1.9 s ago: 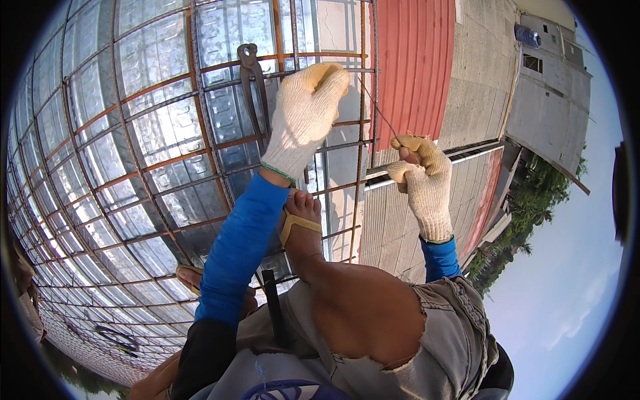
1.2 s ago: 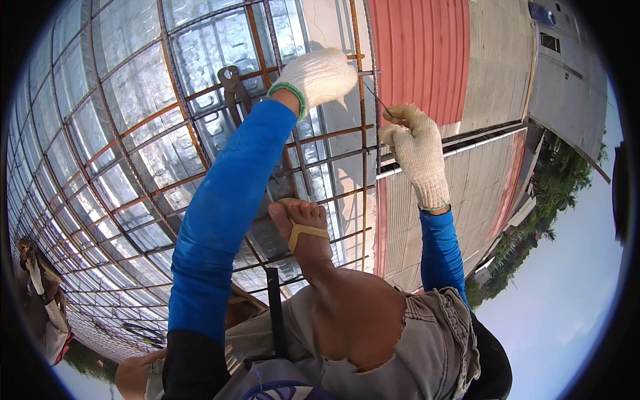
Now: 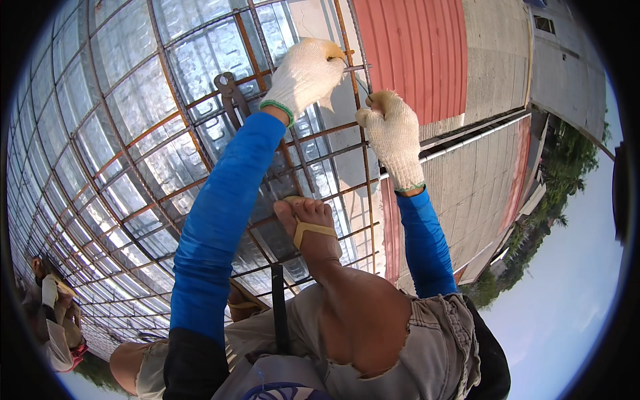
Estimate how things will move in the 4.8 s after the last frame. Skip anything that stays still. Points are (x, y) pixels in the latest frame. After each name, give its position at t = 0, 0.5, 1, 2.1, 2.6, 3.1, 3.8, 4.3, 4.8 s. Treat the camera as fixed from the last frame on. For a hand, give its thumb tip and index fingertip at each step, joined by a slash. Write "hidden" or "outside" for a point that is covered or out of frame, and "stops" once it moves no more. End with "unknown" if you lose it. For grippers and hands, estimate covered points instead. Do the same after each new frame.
steel tie-wire pincers: (236, 108) (236, 108) (236, 108) (236, 108) (236, 108) (236, 108) (236, 108) (283, 121) (399, 98)
thin tie wire: (361, 83) (361, 72) (364, 75) (366, 44) hidden hidden hidden hidden hidden
left hand: (339, 61)/(338, 61) (352, 66)/(352, 62) (356, 70)/(355, 65) (355, 58)/(351, 58) (366, 78)/(365, 73) (355, 99)/(360, 82) (273, 133)/(306, 91) (283, 133)/(281, 121) (390, 108)/(400, 127)
right hand: (365, 113)/(372, 102) (367, 82)/(365, 81) (371, 84)/(362, 84) (352, 83)/(357, 76) (298, 116)/(313, 100) (294, 117)/(308, 101) (275, 146)/(285, 113) (292, 148)/(297, 125) (436, 117)/(436, 107)

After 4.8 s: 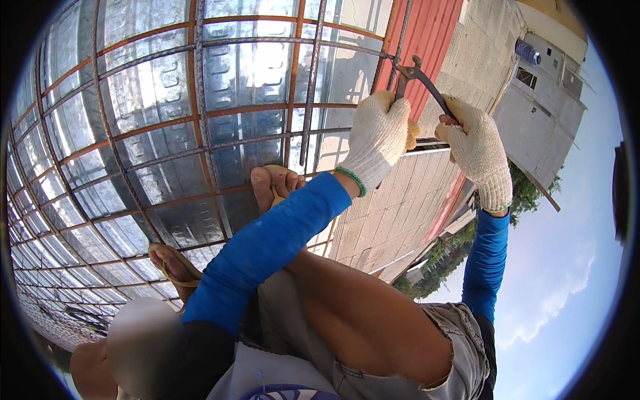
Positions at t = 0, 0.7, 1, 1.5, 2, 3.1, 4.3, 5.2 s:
steel tie-wire pincers: (420, 98) (421, 94) (423, 91) (428, 86) (431, 86) (412, 102) stops
left hand: (407, 104)/(409, 124) (416, 90)/(422, 100) (421, 86)/(431, 99) (430, 84)/(436, 96) (401, 98)/(388, 100) (403, 93)/(398, 113) (403, 92)/(400, 115) (404, 83)/(394, 117)
right hand: (445, 126)/(443, 117) (441, 90)/(442, 89) (434, 103)/(441, 85) (453, 113)/(451, 78) (454, 118)/(453, 98) (412, 134)/(407, 131) (413, 137)/(417, 134) (430, 114)/(419, 135)

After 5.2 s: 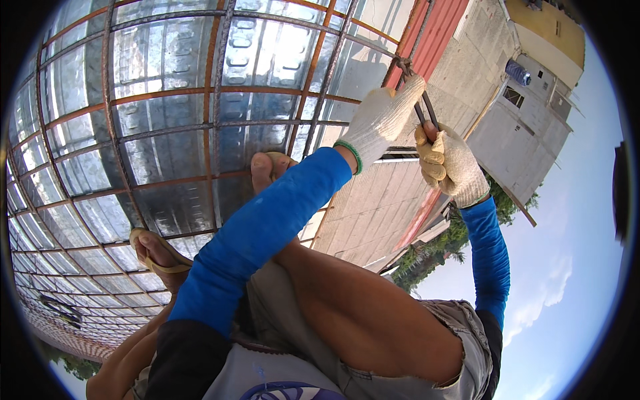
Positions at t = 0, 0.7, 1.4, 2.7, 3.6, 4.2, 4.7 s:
left hand: (417, 88)/(399, 119) (430, 88)/(428, 106) (423, 84)/(431, 97) (417, 82)/(419, 98) (426, 80)/(424, 95) (417, 74)/(425, 94) (419, 81)/(422, 94)
right hand: (435, 120)/(423, 138) (437, 140)/(446, 124) (426, 150)/(420, 145) (405, 164)/(426, 130) (416, 154)/(407, 155) (416, 158)/(434, 134) (421, 151)/(437, 139)

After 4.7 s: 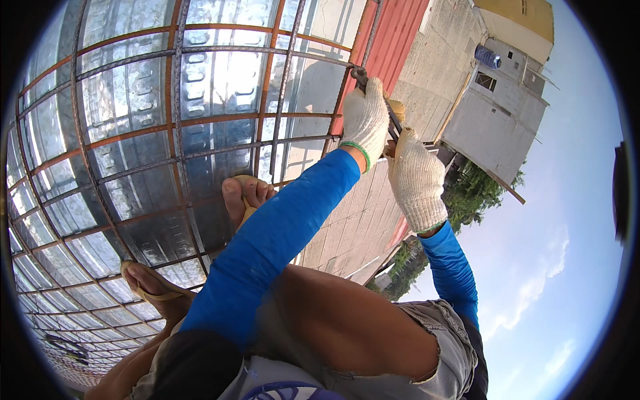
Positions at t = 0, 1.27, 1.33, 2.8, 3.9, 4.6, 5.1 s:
steel tie-wire pincers: (388, 113) (375, 127) (378, 126) (366, 125) (297, 126) (304, 126) (233, 64)
left hand: (377, 83)/(382, 96) (370, 88)/(372, 101) (369, 88)/(370, 101) (364, 87)/(363, 98) (285, 78)/(297, 79) (267, 75)/(283, 77) (156, 60)/(191, 46)
right hand: (387, 152)/(402, 138) (368, 157)/(367, 167) (365, 160)/(372, 162) (362, 149)/(347, 158) (294, 182)/(305, 158) (314, 185)/(307, 168) (248, 107)/(238, 95)

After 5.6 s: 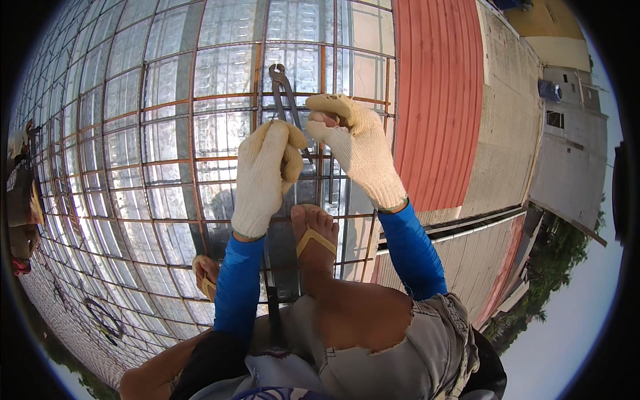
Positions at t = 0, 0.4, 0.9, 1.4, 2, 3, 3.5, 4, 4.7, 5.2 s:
thin tie wire: (292, 110) (310, 127) (330, 147) (336, 160) (359, 198) (351, 194) (340, 193) (355, 188) (353, 181) (338, 188)
left hand: (279, 122)/(299, 145) (287, 134)/(302, 148) (322, 158)/(326, 159) (326, 171)/(332, 178) (348, 205)/(348, 203) (332, 203)/(341, 190) (334, 195)/(339, 204) (336, 195)/(339, 185) (329, 198)/(334, 186) (316, 188)/(329, 192)
right hand: (309, 129)/(309, 109) (307, 138)/(303, 126) (339, 156)/(338, 144) (352, 172)/(351, 159) (371, 200)/(371, 187) (363, 207)/(356, 203) (362, 200)/(361, 190) (368, 198)/(372, 190) (360, 203)/(364, 187) (369, 201)/(359, 188)

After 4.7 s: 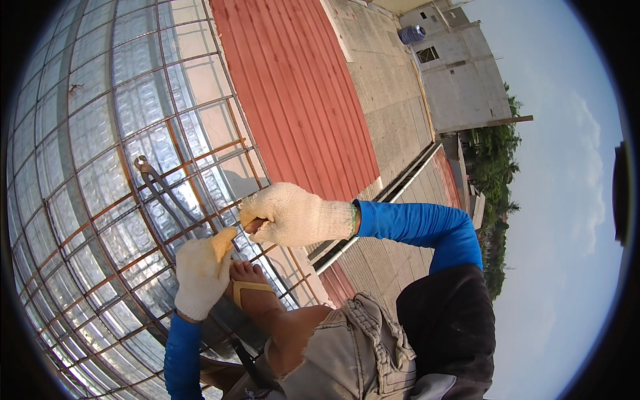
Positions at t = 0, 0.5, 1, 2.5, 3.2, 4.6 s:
thin tie wire: (240, 225) (231, 237) hidden (240, 221) (249, 217) (238, 245)
left hand: (230, 249)/(228, 237) (216, 246)/(228, 244) (220, 252)/(232, 249) (225, 248)/(219, 233) (236, 246)/(237, 226) (235, 257)/(247, 260)
right hand: (253, 240)/(250, 225) (261, 235)/(245, 229) (254, 241)/(248, 236) (271, 231)/(257, 217) (271, 238)/(268, 232) (260, 242)/(249, 229)

